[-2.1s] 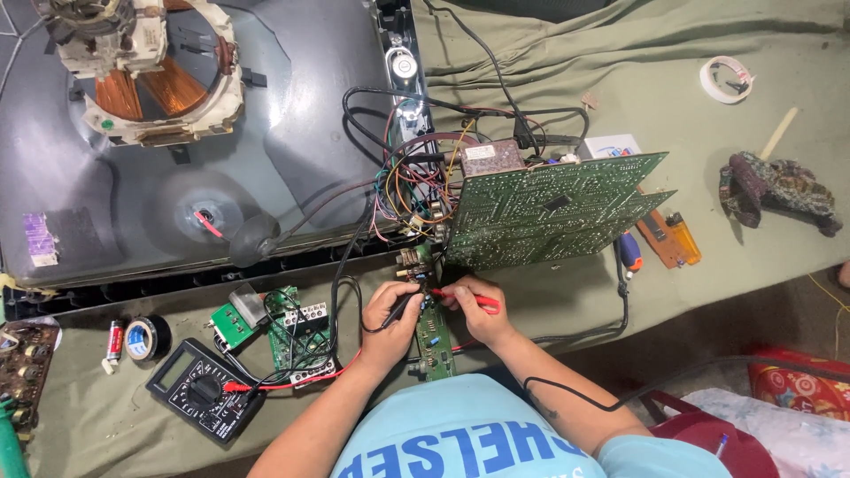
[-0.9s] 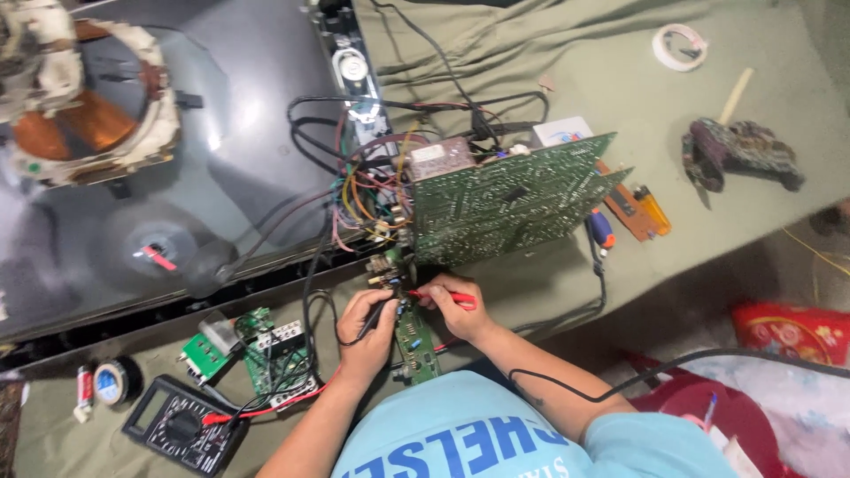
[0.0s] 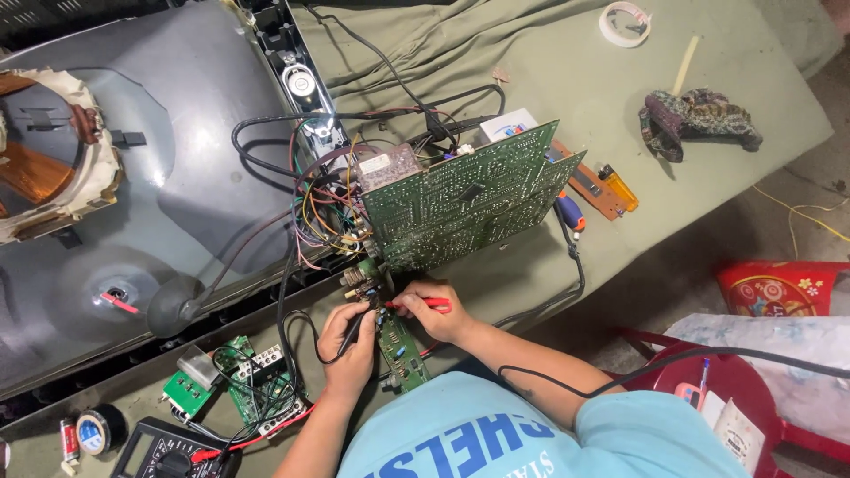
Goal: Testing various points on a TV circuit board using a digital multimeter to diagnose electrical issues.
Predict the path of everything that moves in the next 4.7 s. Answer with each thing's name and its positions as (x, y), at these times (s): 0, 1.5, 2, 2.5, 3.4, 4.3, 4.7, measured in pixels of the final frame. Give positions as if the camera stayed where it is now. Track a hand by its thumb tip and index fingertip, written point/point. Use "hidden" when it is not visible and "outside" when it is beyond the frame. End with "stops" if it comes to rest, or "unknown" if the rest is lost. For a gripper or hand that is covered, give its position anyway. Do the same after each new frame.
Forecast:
red multimeter probe: (420, 304) (416, 306) (396, 316) (396, 317) (389, 319) (397, 303) (396, 311)
black multimeter probe: (353, 329) (349, 332) (340, 343) stops
left hand: (368, 312)/(366, 307) (361, 313)/(362, 306) (351, 321)/(352, 318) stops
right hand: (402, 295)/(393, 304) (404, 300)/(395, 304) (384, 323)/(378, 308) (383, 319)/(375, 308) (377, 324)/(368, 308) (387, 306)/(381, 294) (383, 315)/(377, 301)

